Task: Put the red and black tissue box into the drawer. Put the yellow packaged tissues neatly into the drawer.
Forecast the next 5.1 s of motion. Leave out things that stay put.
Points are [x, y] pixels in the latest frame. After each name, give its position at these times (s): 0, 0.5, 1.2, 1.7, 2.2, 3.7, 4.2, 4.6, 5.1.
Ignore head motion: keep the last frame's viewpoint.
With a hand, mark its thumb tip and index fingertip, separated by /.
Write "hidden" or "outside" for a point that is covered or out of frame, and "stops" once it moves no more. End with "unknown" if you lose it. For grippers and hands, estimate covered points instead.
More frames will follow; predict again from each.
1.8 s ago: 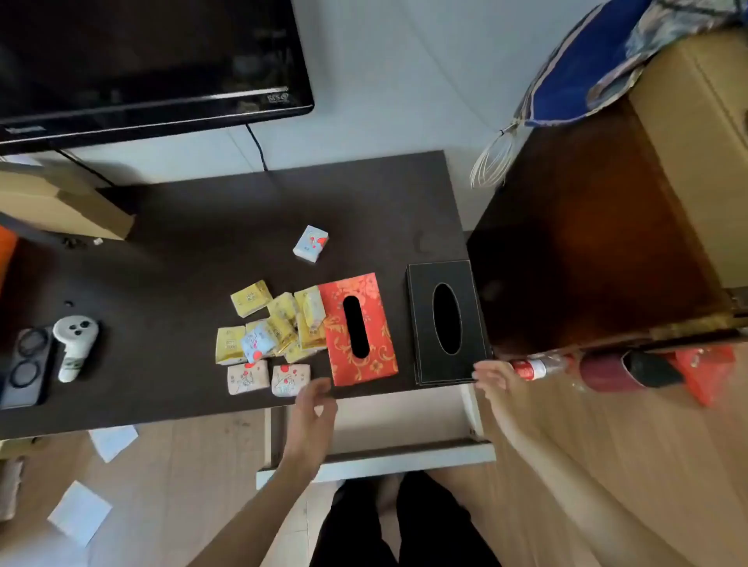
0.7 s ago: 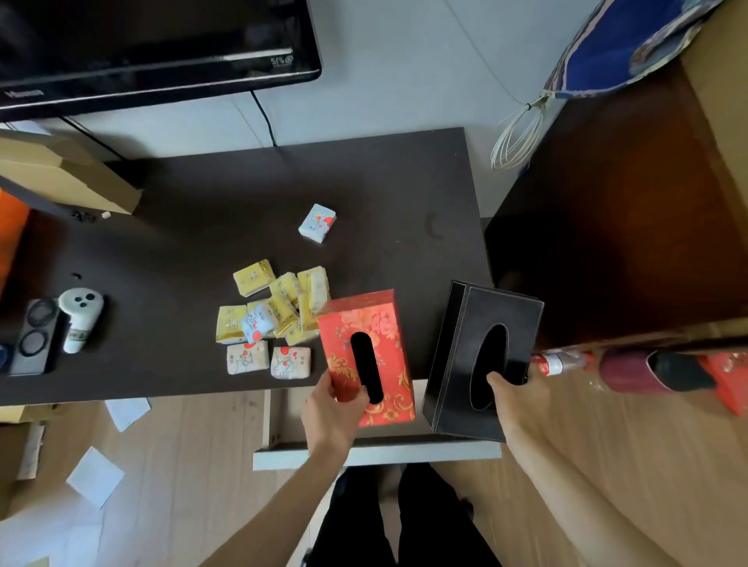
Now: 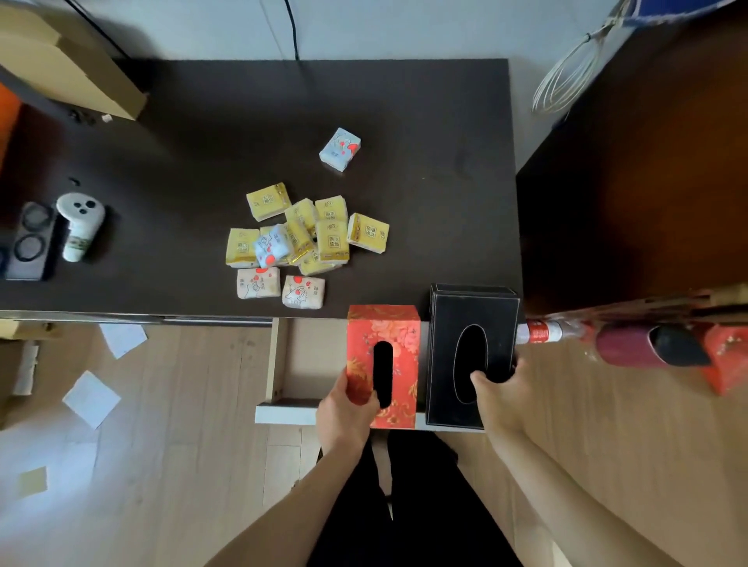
red floral tissue box: [383, 367] [377, 428] [356, 410] [355, 411] [390, 417] stops
black leather tissue box: [472, 358] [467, 421] [425, 403] [454, 404] [457, 406] [432, 403] stops
yellow tissue pack: [368, 233] [368, 233] [368, 233] [368, 233] [368, 233] [385, 258] [382, 289] [337, 362] [341, 355]
yellow tissue pack: [332, 240] [332, 240] [332, 240] [332, 240] [332, 240] [340, 258] [326, 325] [305, 362] [310, 362]
left hand: [378, 392]/[359, 375] [371, 455]/[356, 436] [355, 429]/[340, 425] [351, 407]/[328, 384] [386, 413]/[363, 384] [342, 276]/[347, 227] [331, 347]/[333, 299] [307, 380]/[307, 345] [312, 373]/[311, 349]
right hand: [476, 378]/[492, 359] [470, 438]/[489, 414] [432, 406]/[455, 384] [459, 388]/[460, 336] [463, 388]/[462, 336] [376, 264]/[407, 230] [379, 304]/[396, 264] [337, 380]/[345, 331] [353, 372]/[337, 324]

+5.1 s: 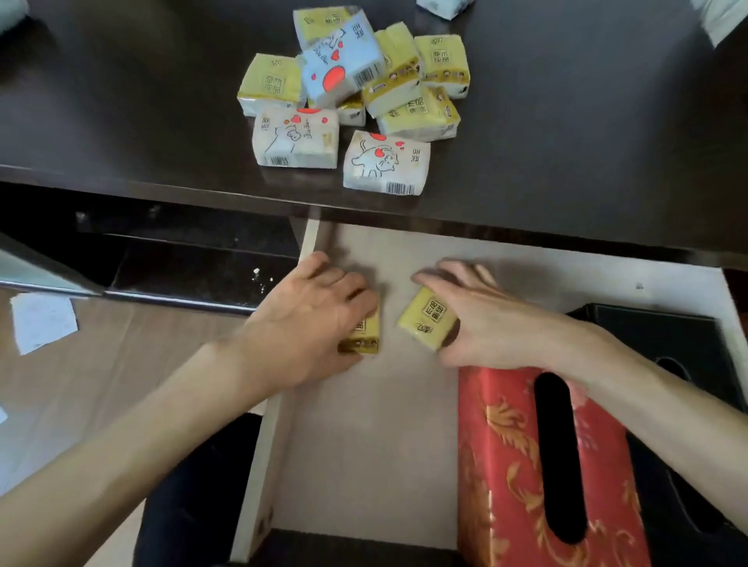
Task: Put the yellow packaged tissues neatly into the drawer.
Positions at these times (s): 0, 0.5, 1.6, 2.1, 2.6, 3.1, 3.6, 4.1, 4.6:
yellow tissue pack: [429, 317] [427, 322] [432, 322] [434, 327] [440, 331] stops
yellow tissue pack: [362, 330] [371, 342] [392, 316] [400, 323] [393, 324] stops
yellow tissue pack: [420, 117] [420, 117] [420, 117] [420, 117] [420, 117] [442, 122] [548, 165] [561, 175] [571, 186]
yellow tissue pack: [393, 82] [393, 82] [393, 82] [393, 82] [393, 82] [393, 82] [411, 83] [431, 85] [496, 156]
left hand: [368, 349]/[365, 306] [374, 387]/[370, 334] [378, 341]/[401, 286] [393, 352]/[420, 282] [426, 301]/[418, 260] [368, 174]/[369, 130] [468, 139]/[426, 119] [443, 114]/[425, 84] [491, 185]/[501, 132]
right hand: [443, 358]/[412, 270] [423, 355]/[452, 330] [439, 359]/[433, 301] [439, 363]/[436, 312] [429, 312]/[430, 275] [471, 149]/[458, 125] [549, 199]/[554, 182] [543, 203]/[553, 180] [545, 204]/[558, 186]

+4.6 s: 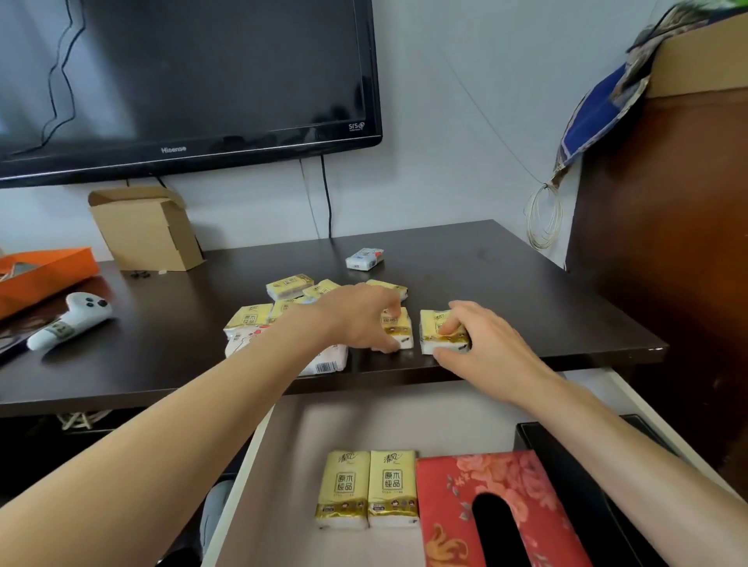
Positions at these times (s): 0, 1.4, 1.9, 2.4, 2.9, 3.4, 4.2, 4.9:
yellow tissue pack: [345, 488] [345, 488] [345, 488] [343, 491] [326, 496] stops
yellow tissue pack: [443, 331] outside outside outside stops
yellow tissue pack: [396, 327] outside outside outside outside stops
yellow tissue pack: [249, 319] [249, 319] [249, 319] [249, 319] [249, 319] [251, 316] [205, 364] outside
yellow tissue pack: [388, 289] [388, 289] [388, 289] [388, 289] [388, 289] [373, 295] [358, 322] [337, 384]
left hand: [396, 345]/[395, 313] outside/[329, 558] outside/[337, 482] outside/[346, 500] [324, 517]/[332, 461] [260, 307]/[268, 311] [198, 384]/[198, 375] outside/[296, 522]
right hand: [439, 350]/[444, 336] outside/[380, 555] outside/[388, 503] outside/[382, 495] [361, 453]/[354, 445] [378, 321]/[382, 287] [344, 348]/[368, 332] [327, 404]/[350, 353]

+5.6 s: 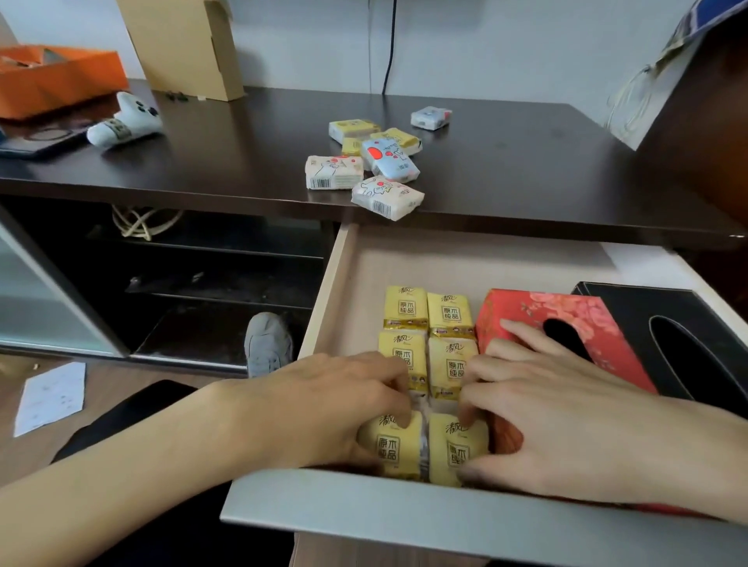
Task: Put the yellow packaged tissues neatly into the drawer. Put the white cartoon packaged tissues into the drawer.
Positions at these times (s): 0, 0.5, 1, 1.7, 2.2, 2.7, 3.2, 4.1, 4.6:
yellow tissue pack: [353, 146] [353, 146] [353, 146] [353, 146] [353, 146] [363, 143] [372, 178] [392, 227] [409, 303]
yellow tissue pack: [401, 140] [401, 140] [401, 140] [401, 140] [401, 140] [394, 140] [395, 159] [440, 151] [460, 286]
white cartoon tissue pack: [334, 172] [334, 172] [334, 172] [334, 172] [316, 165] [302, 163] stops
white cartoon tissue pack: [387, 198] [387, 198] [387, 198] [387, 198] [432, 182] hidden hidden [465, 156] [465, 156]
pale blue cartoon tissue pack: [389, 159] [389, 159] [389, 159] [389, 159] [443, 153] [486, 152] stops
left hand: [386, 460]/[413, 415] [409, 336]/[414, 315] [413, 324]/[408, 310] [360, 225]/[373, 227] [330, 178]/[320, 174] [383, 170]/[376, 170] [382, 185]/[366, 183] [404, 257]/[402, 216] [415, 337]/[420, 289]
right hand: [449, 469]/[463, 425] [436, 337]/[441, 310] [448, 301]/[437, 304] [439, 191]/[420, 184] [427, 179]/[429, 151] [421, 163]/[399, 140] [406, 160]/[422, 177] [419, 179]/[449, 142] [438, 316]/[440, 261]

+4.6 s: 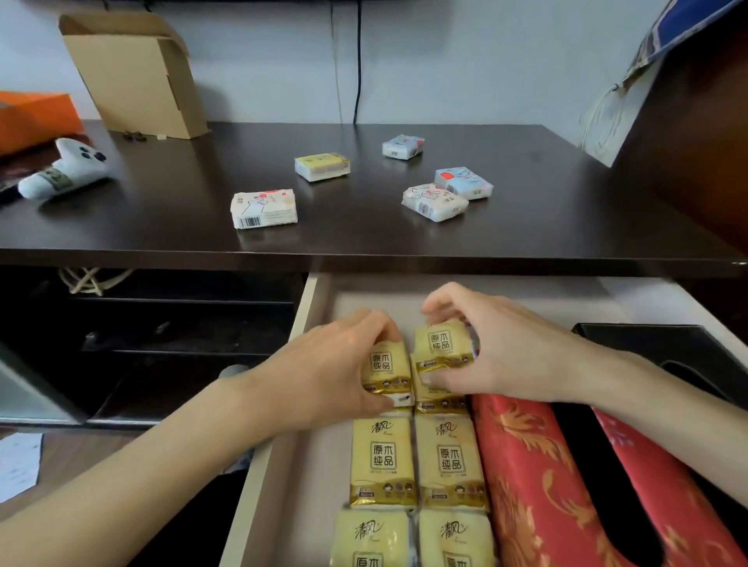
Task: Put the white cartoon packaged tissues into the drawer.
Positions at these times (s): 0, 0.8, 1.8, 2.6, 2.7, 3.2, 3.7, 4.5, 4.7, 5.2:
yellow tissue pack: [444, 352] [438, 373] stops
white cartoon tissue pack: [264, 208] [264, 208] [332, 220] [371, 343] [377, 388] [376, 435] [372, 426] [386, 433] stops
white cartoon tissue pack: [435, 202] [435, 202] [421, 215] [439, 351] [448, 389] [448, 408] [501, 344] [453, 411] [449, 430] [449, 443]
left hand: [398, 406]/[400, 348] [388, 410]/[399, 325] [345, 232]/[331, 224] [384, 399]/[399, 286] [393, 453]/[414, 326] [393, 508]/[411, 365] [390, 501]/[410, 371] [410, 503]/[411, 395] [387, 481]/[391, 398] [397, 469]/[403, 399]
right hand: [423, 382]/[421, 313] [433, 409]/[405, 343] [418, 239]/[412, 218] [447, 401]/[418, 292] [451, 452]/[416, 341] [444, 460]/[406, 346] [457, 319]/[498, 345] [445, 374]/[449, 371] [440, 398]/[428, 396] [429, 395]/[430, 391]

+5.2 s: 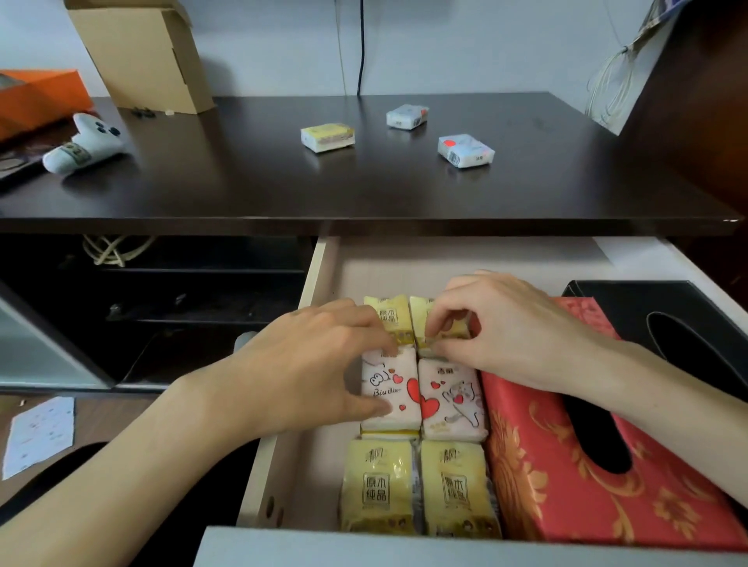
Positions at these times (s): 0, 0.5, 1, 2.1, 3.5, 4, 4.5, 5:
pale blue cartoon tissue pack: [465, 151] [461, 149] [475, 149] [455, 174] [453, 306] [454, 397] [455, 483] [461, 488]
pale blue cartoon tissue pack: [407, 117] [407, 117] [423, 110] [404, 185] [388, 357] [388, 475] [384, 483] [384, 484]
left hand: [400, 402]/[406, 346] [374, 178]/[380, 157] [422, 131]/[417, 98] [395, 182]/[410, 169] [381, 424]/[396, 344] [377, 536]/[403, 443] [386, 491]/[404, 457] [373, 259]/[387, 252]
right hand: [429, 343]/[431, 339] [462, 170]/[452, 146] [482, 160]/[472, 141] [446, 184]/[446, 161] [453, 353]/[428, 255] unknown

